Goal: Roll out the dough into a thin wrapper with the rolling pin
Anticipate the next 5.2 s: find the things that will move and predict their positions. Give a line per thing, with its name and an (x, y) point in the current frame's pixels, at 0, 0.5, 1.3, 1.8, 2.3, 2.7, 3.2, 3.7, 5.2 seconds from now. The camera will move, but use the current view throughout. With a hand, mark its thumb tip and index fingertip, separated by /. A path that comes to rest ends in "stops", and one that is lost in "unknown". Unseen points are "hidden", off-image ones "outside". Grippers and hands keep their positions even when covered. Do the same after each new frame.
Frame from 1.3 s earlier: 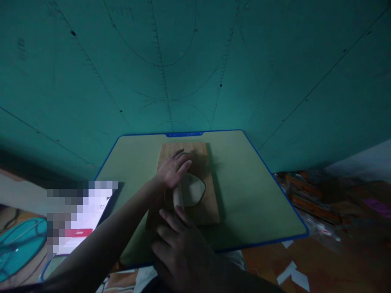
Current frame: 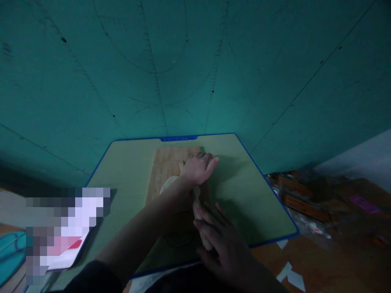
wooden rolling pin: (195, 200) (171, 206) (184, 201) (186, 181) (183, 183) (184, 182) (181, 178) (184, 192) (165, 193)
left hand: (216, 158)/(212, 161) (176, 180)/(177, 168) (183, 183)/(181, 173) (185, 162)/(181, 160) (181, 173)/(177, 165) (182, 174)/(175, 164) (176, 166)/(169, 161) (181, 208)/(175, 187) (167, 224)/(172, 203)
right hand: (200, 245)/(190, 224) (172, 245)/(169, 218) (180, 221)/(188, 193) (192, 172)/(200, 160) (191, 174)/(196, 161) (193, 174)/(196, 162) (190, 163)/(192, 156) (196, 185)/(195, 170) (147, 168)/(142, 162)

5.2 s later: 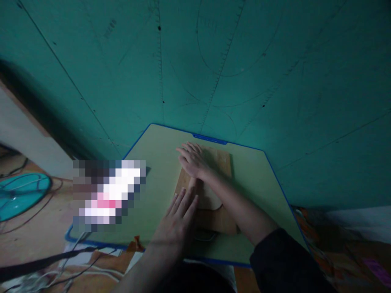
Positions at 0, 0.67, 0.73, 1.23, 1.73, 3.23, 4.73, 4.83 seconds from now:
wooden rolling pin: (191, 186) (194, 189) (191, 190) (204, 191) (198, 210) (201, 202) (211, 198) (205, 200)
left hand: (189, 216)/(199, 198) (200, 224)/(205, 207) (189, 224)/(199, 204) (207, 229)/(215, 220) (158, 252)/(194, 230) (204, 175)/(199, 169) (231, 166)/(225, 167) (219, 166)/(216, 163)
right hand: (179, 157)/(175, 150) (186, 163)/(182, 154) (180, 161)/(176, 154) (201, 169)/(195, 160) (213, 193)/(208, 190) (210, 218)/(207, 196) (208, 240)/(202, 223) (196, 248)/(189, 233)

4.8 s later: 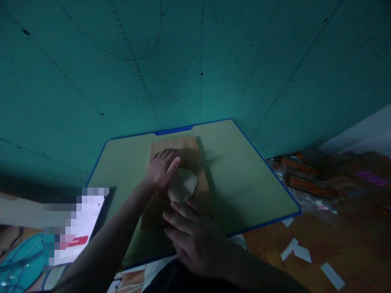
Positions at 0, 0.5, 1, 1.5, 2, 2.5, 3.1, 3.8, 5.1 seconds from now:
wooden rolling pin: (174, 195) (183, 189) (174, 195) (171, 199) (189, 194) (174, 199) (183, 193) (186, 192) (194, 198)
left hand: (179, 157)/(182, 154) (185, 144)/(191, 146) (178, 157)/(180, 152) (175, 164)/(175, 153) (200, 150)/(195, 152) (178, 164)/(181, 160) (188, 154)/(189, 153) (196, 152)/(195, 154) (203, 161)/(199, 157)
right hand: (172, 245)/(164, 234) (194, 227)/(179, 215) (174, 244)/(165, 229) (176, 250)/(166, 238) (209, 223)/(193, 204) (156, 261)/(156, 245) (181, 237)/(172, 226) (198, 227)/(181, 211) (208, 223)/(191, 203)

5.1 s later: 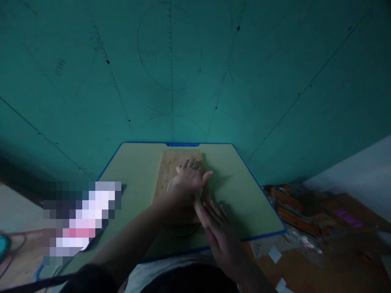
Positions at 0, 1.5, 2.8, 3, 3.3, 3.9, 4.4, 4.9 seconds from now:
wooden rolling pin: (197, 204) (178, 203) (178, 200) (182, 193) (181, 194) (177, 198) (179, 192) (188, 202)
left hand: (208, 173)/(204, 170) (176, 183)/(180, 174) (163, 186)/(161, 176) (169, 172)/(167, 167) (168, 174)/(166, 166) (163, 192)/(157, 178) (166, 177)/(163, 172) (174, 188)/(172, 180)
right hand: (208, 229)/(198, 206) (178, 239)/(176, 202) (191, 189)/(191, 179) (195, 178)/(194, 174) (193, 178)/(191, 175) (188, 183)/(187, 178) (189, 177)/(187, 174) (208, 192)/(202, 182)

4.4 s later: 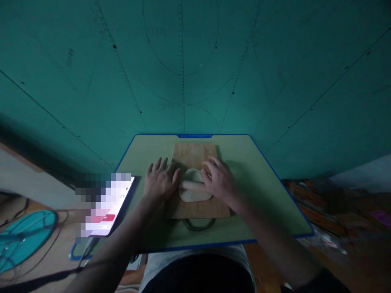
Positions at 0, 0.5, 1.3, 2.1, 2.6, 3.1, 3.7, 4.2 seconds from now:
wooden rolling pin: (192, 186) (201, 196) (201, 183) (200, 179) (198, 183) (199, 181) (199, 184) (199, 173)
left hand: (179, 170)/(176, 164) (187, 181)/(185, 173) (196, 161)/(187, 160) (199, 155)/(193, 157) (198, 169)/(195, 163) (199, 165)/(195, 163) (197, 172)/(192, 171) (197, 152)/(194, 155)
right hand: (202, 170)/(200, 167) (223, 187)/(216, 176) (216, 167)/(215, 160) (213, 163)/(213, 156) (212, 169)/(210, 164) (213, 166)/(212, 160) (212, 170)/(211, 164) (214, 156)/(212, 153)

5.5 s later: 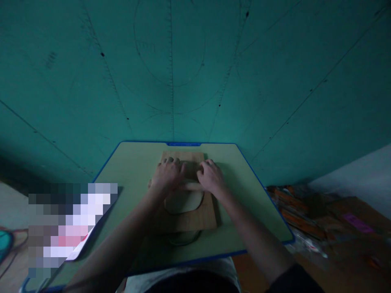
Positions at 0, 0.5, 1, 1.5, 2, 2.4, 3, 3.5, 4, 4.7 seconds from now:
wooden rolling pin: (185, 186) (185, 186) (186, 187) (188, 185) (182, 194) (194, 188) (182, 192) (193, 195) stops
left hand: (185, 169)/(182, 168) (186, 167)/(181, 167) (184, 164)/(179, 165) (192, 158)/(188, 161) (182, 168)/(180, 170) (208, 162)/(203, 166) (192, 162)/(193, 165) (208, 162)/(206, 166) (217, 162)/(214, 166) (216, 166)/(212, 168)
right hand: (200, 170)/(199, 169) (199, 172)/(198, 170) (197, 176)/(196, 173) (199, 178)/(196, 169) (187, 213)/(176, 201) (200, 224)/(186, 209) (165, 243)/(161, 234) (180, 240)/(176, 219) (188, 243)/(185, 216) (182, 244)/(178, 218)

